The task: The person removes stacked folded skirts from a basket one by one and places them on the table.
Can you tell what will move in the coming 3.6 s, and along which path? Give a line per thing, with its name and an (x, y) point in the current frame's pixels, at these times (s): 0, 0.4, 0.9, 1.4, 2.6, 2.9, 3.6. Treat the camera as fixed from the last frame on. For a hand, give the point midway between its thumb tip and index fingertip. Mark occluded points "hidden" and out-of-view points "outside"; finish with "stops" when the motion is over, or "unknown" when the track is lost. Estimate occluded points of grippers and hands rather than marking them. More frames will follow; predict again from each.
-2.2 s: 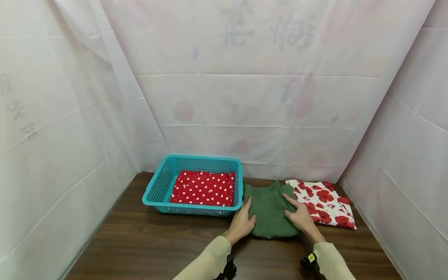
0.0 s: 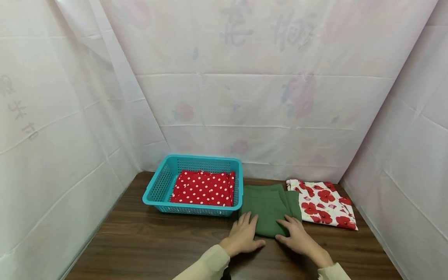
left hand: (256, 230) (254, 225) (255, 225) (256, 226) (257, 218) (259, 218) (268, 214)
right hand: (271, 231) (266, 224) (275, 214) (292, 214) (299, 222) (298, 220) (291, 211)

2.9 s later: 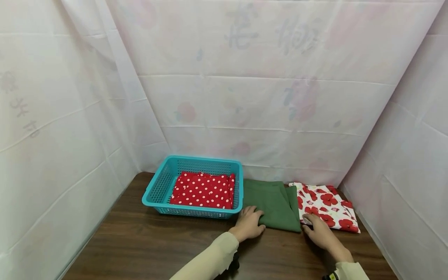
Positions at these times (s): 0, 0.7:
left hand: (259, 221) (268, 217)
right hand: (298, 224) (291, 214)

